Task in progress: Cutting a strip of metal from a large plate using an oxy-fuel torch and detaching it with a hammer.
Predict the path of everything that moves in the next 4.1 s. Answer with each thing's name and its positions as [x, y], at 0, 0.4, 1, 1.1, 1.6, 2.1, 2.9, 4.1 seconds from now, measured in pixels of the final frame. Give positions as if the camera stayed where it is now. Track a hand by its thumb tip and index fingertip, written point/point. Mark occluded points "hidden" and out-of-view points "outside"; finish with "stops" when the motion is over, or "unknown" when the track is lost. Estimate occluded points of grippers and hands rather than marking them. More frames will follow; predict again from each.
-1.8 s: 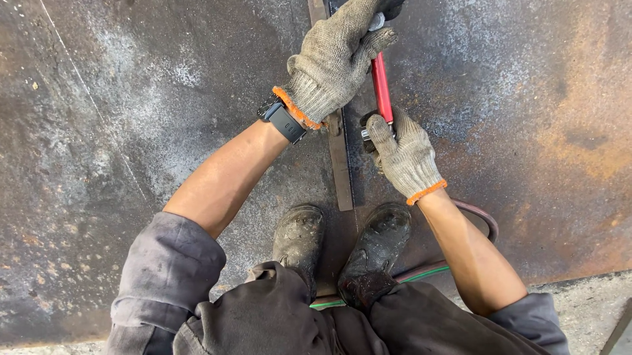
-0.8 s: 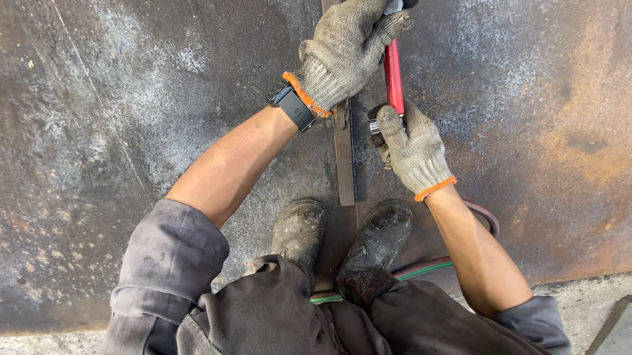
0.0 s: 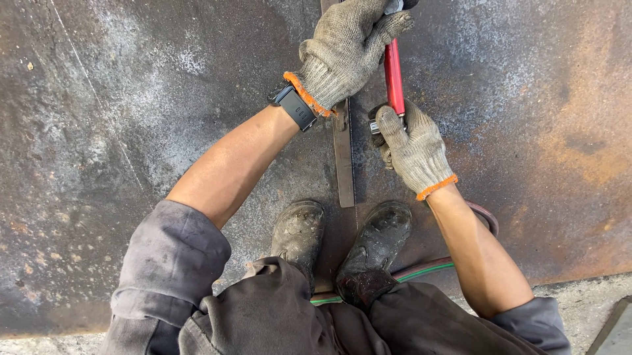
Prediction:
oxy-fuel cutting torch with red handle: [393, 71] [393, 71] [392, 73] [393, 72] [393, 74] [392, 77] [392, 81] [391, 85]
left hand: [404, 24]/[398, 12] [405, 24]/[395, 17] [406, 26]/[389, 27] [404, 28]/[389, 24] [408, 32]/[393, 14] [409, 40]/[393, 20] [408, 44]/[392, 23] [401, 56]/[385, 25]
right hand: [377, 112]/[382, 119] [369, 125]/[376, 121] [369, 122]/[376, 123] [369, 122]/[377, 122] [369, 124]/[378, 122] [370, 127]/[379, 128] [369, 129]/[380, 131] [367, 133]/[381, 138]

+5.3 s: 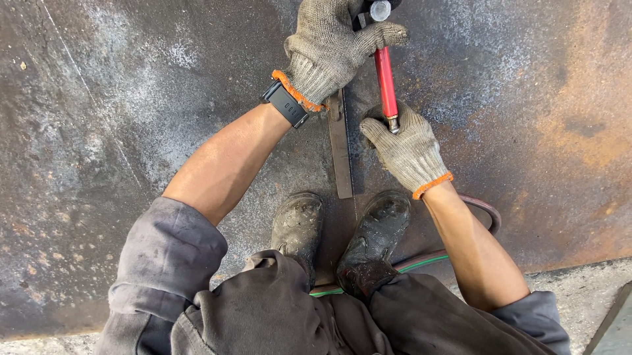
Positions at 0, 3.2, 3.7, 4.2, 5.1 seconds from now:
oxy-fuel cutting torch with red handle: [384, 75] [383, 81] [385, 82] [383, 88] [380, 91]

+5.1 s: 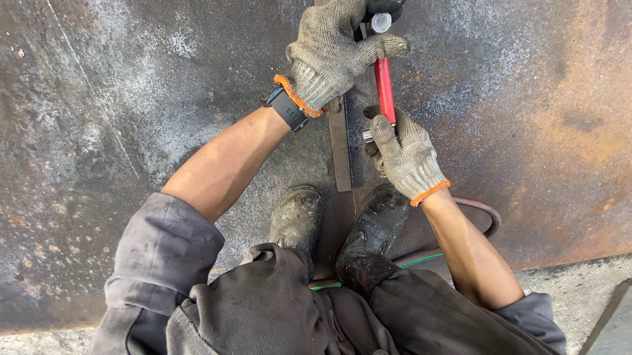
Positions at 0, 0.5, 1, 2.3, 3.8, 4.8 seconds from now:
oxy-fuel cutting torch with red handle: [383, 84] [382, 86] [382, 88] [381, 91] [381, 95] [381, 97]
left hand: [399, 49]/[384, 16] [397, 53]/[385, 10] [396, 55]/[388, 7] [397, 58]/[390, 9] [397, 65]/[390, 15] [399, 66]/[390, 19]
right hand: [372, 120]/[370, 118] [370, 121]/[369, 122] [369, 123]/[369, 126] [369, 126]/[369, 130] [369, 130]/[373, 137] [369, 131]/[370, 138]

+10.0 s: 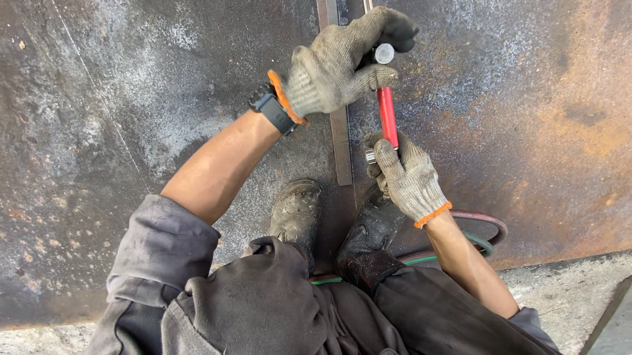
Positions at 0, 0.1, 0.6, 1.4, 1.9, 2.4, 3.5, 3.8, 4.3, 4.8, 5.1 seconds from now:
oxy-fuel cutting torch with red handle: [386, 108] [386, 109] [387, 110] [386, 110] [385, 113] [385, 115] [385, 118] stops
left hand: [395, 76]/[407, 41] [398, 74]/[402, 44] [393, 71]/[409, 37] [393, 71]/[406, 38] [395, 85]/[402, 41] [396, 92]/[400, 41] [397, 94]/[402, 45] [396, 94]/[401, 46] [397, 98]/[398, 49] [399, 100]/[402, 49] [398, 100]/[402, 53]

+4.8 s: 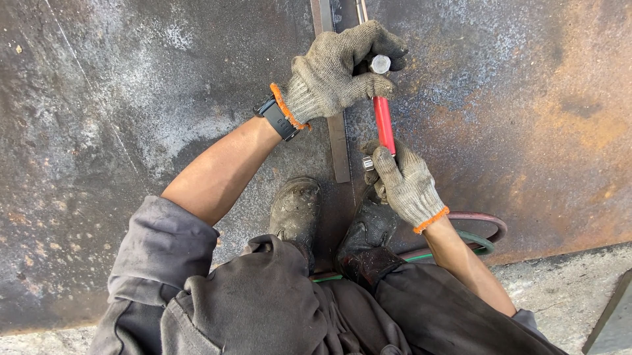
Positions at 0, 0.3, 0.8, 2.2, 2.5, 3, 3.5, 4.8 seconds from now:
oxy-fuel cutting torch with red handle: [382, 116] [382, 118] [382, 118] [383, 123] [382, 125] stops
left hand: [394, 95]/[396, 44] [394, 95]/[396, 48] [394, 98]/[396, 50] [392, 103]/[395, 58] [392, 105]/[395, 59] [392, 107]/[393, 60] [391, 109]/[383, 63] [391, 112]/[385, 67]

